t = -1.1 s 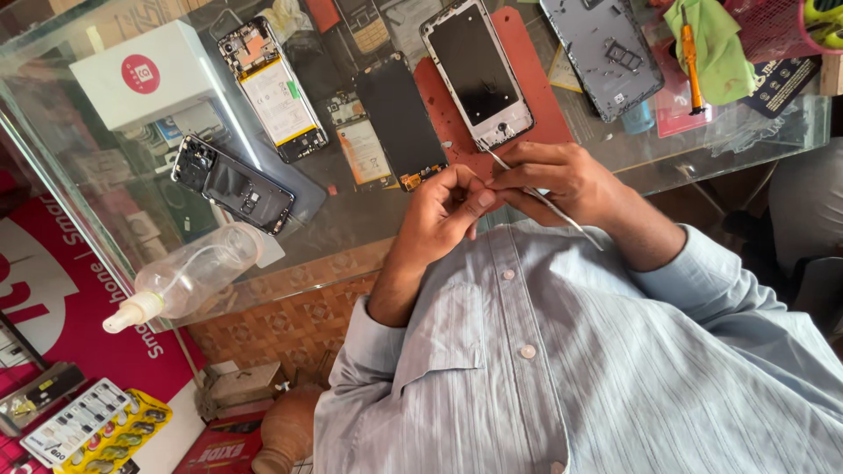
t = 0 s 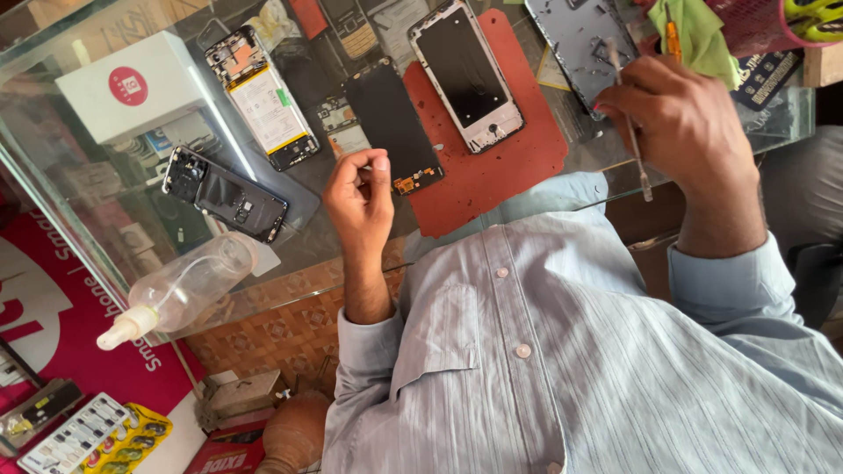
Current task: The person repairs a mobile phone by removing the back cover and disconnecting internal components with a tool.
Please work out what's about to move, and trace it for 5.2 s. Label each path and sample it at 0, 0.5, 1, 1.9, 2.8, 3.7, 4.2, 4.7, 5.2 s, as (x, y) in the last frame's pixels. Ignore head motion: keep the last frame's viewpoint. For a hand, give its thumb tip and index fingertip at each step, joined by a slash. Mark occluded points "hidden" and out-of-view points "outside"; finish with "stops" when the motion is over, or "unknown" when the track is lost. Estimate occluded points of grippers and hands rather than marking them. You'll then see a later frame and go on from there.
thin metal pry tool: (630, 121) (636, 135) (632, 16) hidden (590, 43) stops
black display panel with flex cable: (393, 126) (393, 126) (395, 116) (558, 126) outside hidden hidden hidden hidden
white-framed phone body: (465, 76) (465, 76) (465, 76) (465, 76) (493, 60) (537, 15) (537, 15) (458, 28) (494, 46)
left hand: (382, 157)/(382, 156) (378, 152)/(376, 152) (437, 139)/(357, 117) (539, 163)/(533, 122) (518, 123)/(445, 67) (400, 117)/(380, 95) (348, 135)/(315, 131) (368, 148)/(353, 143) (298, 155)/(257, 158)
right hand: (607, 109)/(608, 104) (610, 94)/(617, 88) outside (573, 162)/(562, 123) outside outside (794, 137)/(751, 134) (439, 96)/outside (494, 104)/(532, 28)

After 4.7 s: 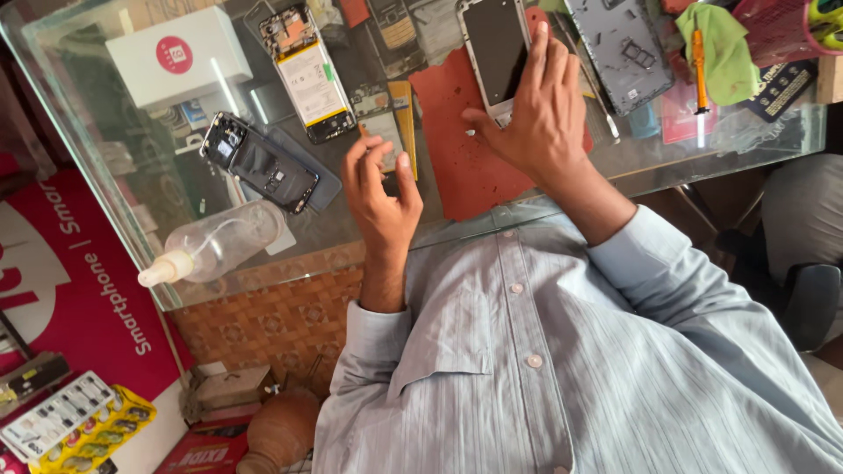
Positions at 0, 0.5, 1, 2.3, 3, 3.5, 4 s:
white-framed phone body: (501, 55) (527, 74) (501, 14) stops
opened phone with exposed circuit board: (306, 74) (306, 74) (301, 64) (496, 140) (460, 133) stops
white battery with yellow edges: (312, 86) (312, 86) (304, 76) (514, 153) (593, 128) (504, 156) (425, 154)
left hand: (401, 154)/(388, 148) (334, 154)/(296, 152) (341, 75)/(263, 77) (466, 125)/(524, 110) (477, 118)/(436, 84) (500, 158)/(501, 148) (416, 145)/(421, 137)
right hand: (471, 114)/(546, 23) (521, 127)/(565, 63) (506, 63)/outside (536, 146)/(549, 130) (624, 121)/(639, 116) (554, 199)/(554, 187) (596, 279)/(590, 277)

